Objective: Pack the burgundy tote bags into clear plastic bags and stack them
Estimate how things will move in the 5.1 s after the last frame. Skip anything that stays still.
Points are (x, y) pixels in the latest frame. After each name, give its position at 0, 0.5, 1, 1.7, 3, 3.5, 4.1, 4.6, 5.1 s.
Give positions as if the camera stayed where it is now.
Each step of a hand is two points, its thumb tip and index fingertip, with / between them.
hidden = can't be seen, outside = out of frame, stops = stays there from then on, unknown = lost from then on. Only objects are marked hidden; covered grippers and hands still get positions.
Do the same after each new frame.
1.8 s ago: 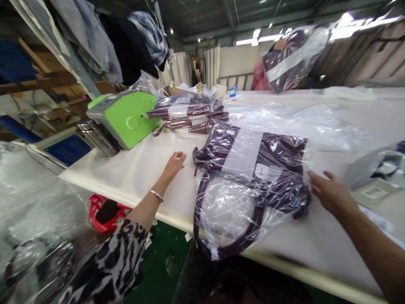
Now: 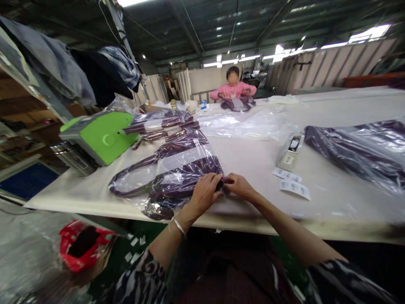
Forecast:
burgundy tote bag in clear plastic: (178, 171) (177, 170) (177, 172) (172, 169) (173, 167) (174, 167) (176, 168) (174, 169) (172, 166)
piece of clear tape: hidden hidden hidden hidden hidden (294, 148) (225, 166) (219, 182) hidden
left hand: (220, 193)/(224, 175) (212, 185)/(212, 183) (214, 193)/(215, 187) (201, 187)/(204, 177) (206, 178)/(216, 174) (207, 178)/(215, 177) (212, 180)/(216, 180) (214, 182)/(216, 183) (205, 174)/(212, 169)
right hand: (224, 186)/(222, 185) (219, 191)/(218, 193) (219, 188)/(219, 180) (206, 178)/(210, 173) (291, 143)/(293, 149) (294, 147)/(293, 150) (225, 166)/(229, 171) (216, 177)/(221, 183) (209, 180)/(215, 180)

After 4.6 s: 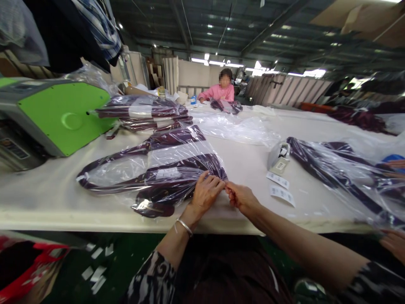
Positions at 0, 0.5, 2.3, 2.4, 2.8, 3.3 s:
burgundy tote bag in clear plastic: (168, 166) (167, 164) (163, 194) (171, 191) (189, 187) (188, 175)
left hand: (221, 184)/(222, 185) (213, 176)/(221, 171) (115, 215)/(110, 218) (132, 195)/(127, 195) (154, 158)/(155, 159) (202, 188)/(208, 181)
right hand: (223, 180)/(228, 186) (221, 183)/(224, 183) (216, 177)/(219, 179) (225, 179)/(227, 185) (228, 209)/(225, 211) (235, 166)/(224, 164)

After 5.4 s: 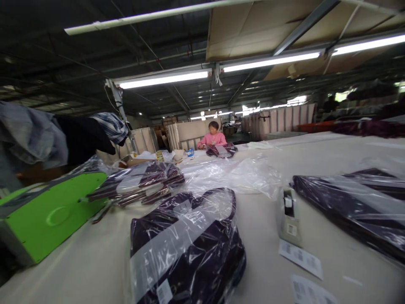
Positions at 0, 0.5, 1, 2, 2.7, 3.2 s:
burgundy tote bag in clear plastic: (187, 249) (183, 257) (176, 271) (170, 276) (179, 266) (183, 254)

